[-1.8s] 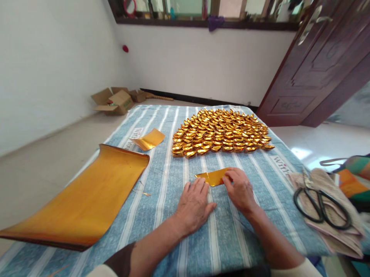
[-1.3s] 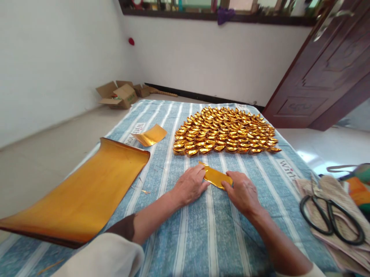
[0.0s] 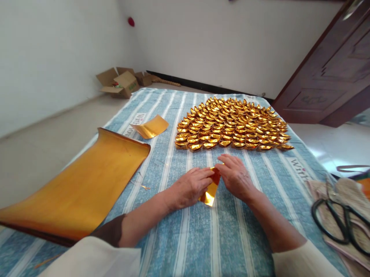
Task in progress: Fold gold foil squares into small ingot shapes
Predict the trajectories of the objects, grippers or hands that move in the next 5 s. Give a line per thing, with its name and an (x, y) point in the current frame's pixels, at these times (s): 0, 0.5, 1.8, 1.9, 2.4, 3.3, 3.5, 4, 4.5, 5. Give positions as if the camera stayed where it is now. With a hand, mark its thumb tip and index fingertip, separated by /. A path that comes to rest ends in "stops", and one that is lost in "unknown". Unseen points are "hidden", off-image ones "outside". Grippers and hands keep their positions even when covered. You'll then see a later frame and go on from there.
small folded gold foil piece: (212, 187) (208, 184) (207, 179) (207, 179) (208, 179) (207, 177) stops
left hand: (209, 189)/(213, 189) (203, 201)/(207, 195) (202, 194)/(205, 194) (202, 192)/(205, 193) (202, 194)/(202, 195) (197, 184)/(194, 190) (196, 184)/(194, 190) (196, 184)/(194, 190) stops
right hand: (219, 170)/(216, 170) (218, 186)/(211, 184) (210, 191)/(210, 185) (209, 194)/(211, 185) (213, 187)/(211, 187) (209, 185)/(211, 186) (209, 185)/(211, 187) (209, 184)/(211, 186) (209, 183)/(212, 186) (209, 185)/(205, 181)

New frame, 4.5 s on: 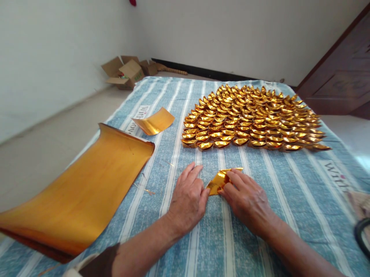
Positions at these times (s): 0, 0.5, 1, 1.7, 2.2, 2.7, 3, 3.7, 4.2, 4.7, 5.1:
small folded gold foil piece: (219, 181) (220, 179) (220, 181) (221, 180) (219, 183) (218, 180) (218, 180) (217, 180) (217, 181) (218, 187) (212, 194)
left hand: (206, 189)/(204, 196) (206, 188)/(205, 193) (207, 190)/(203, 194) (229, 227)/(222, 200) (234, 230)/(222, 196) (215, 211)/(212, 184) (212, 214)/(213, 188) (213, 212)/(213, 189) (211, 200)/(213, 191) (206, 183)/(209, 184) (208, 203)/(208, 202)
right hand: (222, 189)/(225, 192) (222, 191)/(217, 185) (220, 191)/(218, 186) (222, 191)/(218, 188) (228, 187)/(223, 173) (234, 188)/(224, 174) (235, 185)/(226, 177) (229, 189)/(223, 187) (230, 182)/(228, 179) (233, 192)/(228, 199) (226, 204)/(222, 213)

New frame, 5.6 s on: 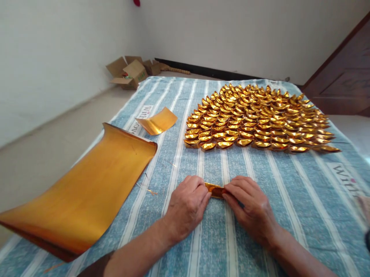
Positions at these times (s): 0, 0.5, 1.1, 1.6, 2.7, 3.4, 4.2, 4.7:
left hand: (209, 192)/(208, 198) (207, 191)/(208, 197) (208, 190)/(208, 196) (207, 188)/(206, 196) (211, 192)/(217, 195) (209, 192)/(217, 201) (209, 189)/(216, 199) (208, 192)/(218, 196)

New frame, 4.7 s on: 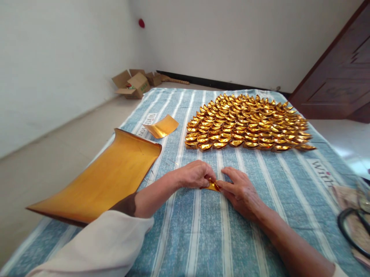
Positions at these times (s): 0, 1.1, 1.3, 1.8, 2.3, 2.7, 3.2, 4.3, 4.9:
small folded gold foil piece: (213, 186) (212, 186) (212, 185) (212, 184) (210, 184) (210, 183) (215, 185) (206, 187) (209, 196)
left hand: (206, 185)/(215, 189) (209, 188)/(210, 185) (208, 188)/(208, 186) (205, 191)/(211, 185) (203, 194)/(209, 189) (206, 198)/(212, 189) (209, 183)/(209, 185) (208, 198)/(211, 194) (209, 199)/(211, 197)
right hand: (222, 188)/(216, 185) (223, 187)/(214, 182) (222, 187)/(214, 182) (221, 186)/(213, 181) (221, 187)/(212, 181) (220, 187)/(212, 182) (222, 188)/(218, 182) (210, 207)/(209, 210) (217, 207)/(212, 206)

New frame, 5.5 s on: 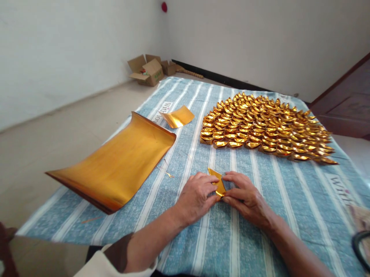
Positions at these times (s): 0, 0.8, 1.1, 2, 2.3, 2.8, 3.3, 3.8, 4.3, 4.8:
left hand: (218, 198)/(220, 192) (216, 189)/(221, 185) (215, 189)/(221, 183) (217, 187)/(219, 182) (216, 187)/(218, 183) (215, 187)/(218, 184) (215, 186)/(215, 186) (213, 186)/(215, 187) stops
right hand: (226, 197)/(221, 198) (221, 191)/(223, 195) (221, 190)/(223, 195) (223, 189)/(224, 195) (222, 189)/(225, 196) (222, 190)/(228, 195) (224, 189)/(223, 193) (218, 192)/(223, 195) (224, 191)/(227, 193) (228, 191)/(229, 193)

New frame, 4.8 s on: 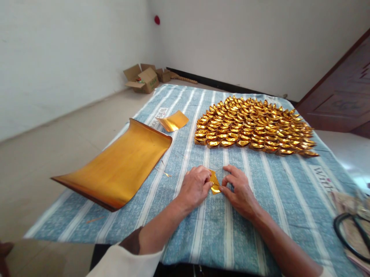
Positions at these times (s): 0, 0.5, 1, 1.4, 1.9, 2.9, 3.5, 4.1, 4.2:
small folded gold foil piece: (214, 182) (214, 183) (214, 182) (212, 177) (207, 169) (207, 166) stops
left hand: (209, 184)/(209, 186) (208, 184)/(208, 186) (207, 183)/(208, 186) (204, 174)/(204, 173) (209, 170)/(209, 169) (207, 168)/(207, 169) (209, 170)/(208, 171) stops
right hand: (222, 187)/(223, 189) (218, 187)/(221, 189) (214, 190)/(218, 186) (213, 190)/(216, 191) (208, 183)/(211, 186) (208, 172)/(211, 180) (207, 175)/(208, 180) (207, 174)/(211, 174) (207, 174)/(212, 174)

